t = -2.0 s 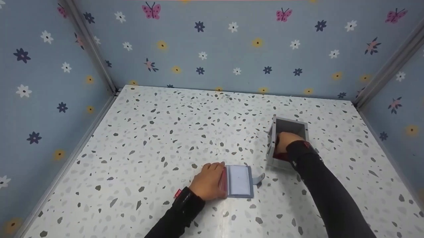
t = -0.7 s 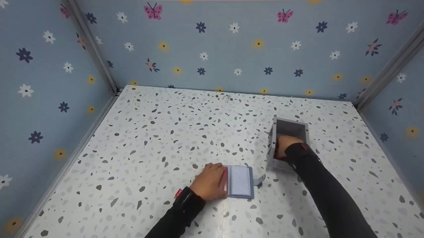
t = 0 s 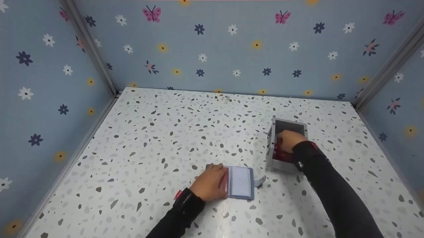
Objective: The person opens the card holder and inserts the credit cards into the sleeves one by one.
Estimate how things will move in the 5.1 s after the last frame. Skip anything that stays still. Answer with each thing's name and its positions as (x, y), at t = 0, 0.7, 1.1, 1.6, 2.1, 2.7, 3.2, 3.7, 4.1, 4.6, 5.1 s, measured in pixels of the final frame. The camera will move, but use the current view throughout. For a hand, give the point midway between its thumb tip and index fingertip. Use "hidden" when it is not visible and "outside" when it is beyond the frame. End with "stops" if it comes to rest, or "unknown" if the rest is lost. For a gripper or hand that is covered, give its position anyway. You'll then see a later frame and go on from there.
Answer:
red VIP card: (278, 142) (283, 135) (267, 137) (238, 165) (239, 173) (241, 174) (241, 174) (240, 174) (239, 174) (227, 171) (226, 173)
left hand: (221, 178) (221, 178) (221, 178) (222, 178) (222, 178) (221, 178) (227, 163) (230, 162) (228, 160) (218, 158) (216, 161)
right hand: (276, 144) (284, 125) (267, 128) (238, 155) (239, 165) (241, 166) (242, 167) (241, 167) (240, 167) (242, 164) (241, 168)

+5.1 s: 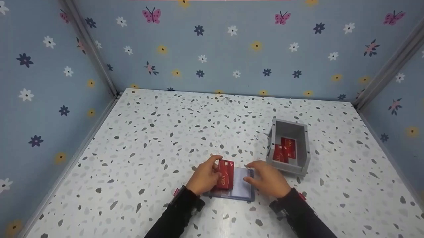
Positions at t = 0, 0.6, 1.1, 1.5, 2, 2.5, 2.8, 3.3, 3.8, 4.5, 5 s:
red VIP card: (225, 175) (224, 178) (226, 180) (232, 181) (237, 182) (240, 183) stops
left hand: (216, 162) (214, 165) (217, 168) (221, 169) (227, 175) (232, 171) (230, 175) (223, 179) stops
right hand: (241, 169) (240, 179) (240, 180) (240, 180) (241, 179) (241, 179) (241, 179) (239, 164) (252, 143) (272, 129) (274, 129)

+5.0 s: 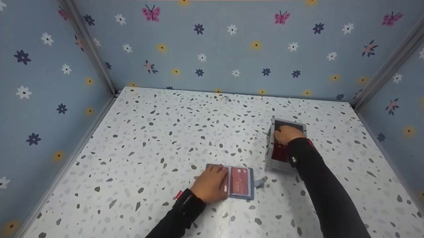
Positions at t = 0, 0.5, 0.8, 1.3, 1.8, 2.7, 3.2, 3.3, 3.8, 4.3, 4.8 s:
red VIP card: (280, 153) (280, 153) (280, 153) (278, 156) (277, 150) (284, 128) (259, 147) (255, 152) (255, 171) (256, 174) (257, 174)
left hand: (222, 178) (221, 178) (221, 178) (221, 178) (221, 178) (221, 178) (221, 178) (222, 178) (221, 178) (223, 179) (238, 181)
right hand: (273, 128) (275, 138) (275, 145) (273, 148) (275, 142) (282, 123) (257, 141) (253, 148) (252, 163) stops

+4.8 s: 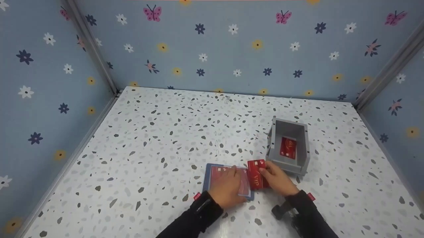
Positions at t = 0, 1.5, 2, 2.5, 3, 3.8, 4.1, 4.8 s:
red VIP card: (242, 181) (224, 178) (221, 180) (220, 180) (220, 180) hidden hidden hidden
red VIP card: (257, 175) (257, 173) (250, 168) (240, 175) (236, 178) (229, 179) (227, 179) (221, 179)
left hand: (238, 181) (216, 160) (210, 166) (210, 167) (209, 167) stops
right hand: (254, 165) (256, 167) (250, 162) (239, 166) (236, 170) (229, 171) (227, 170) (223, 169)

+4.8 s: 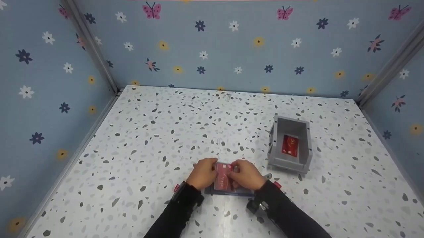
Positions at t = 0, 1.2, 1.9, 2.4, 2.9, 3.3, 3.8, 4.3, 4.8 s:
red VIP card: (290, 145) (290, 145) (290, 145) (290, 145) (290, 145) (290, 145) (290, 145) (281, 149) (279, 148)
left hand: (212, 162) (226, 174) (228, 177) stops
right hand: (225, 167) (246, 130) (271, 117) (278, 123) (278, 128) (277, 137) (280, 141) (280, 143) (277, 140)

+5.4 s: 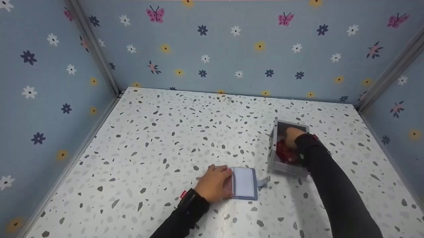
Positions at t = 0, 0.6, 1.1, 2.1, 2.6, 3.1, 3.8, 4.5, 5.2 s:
red VIP card: (284, 149) (290, 131) (265, 139) (244, 176) (244, 176) (243, 176) (232, 173) (225, 176) (231, 180)
left hand: (228, 181) (227, 180) (227, 180) (227, 179) (232, 163) (233, 166) (222, 162) (216, 164) (221, 169)
right hand: (283, 139) (288, 123) (266, 132) (245, 169) (245, 170) (245, 170) (242, 166) (242, 176) (243, 178)

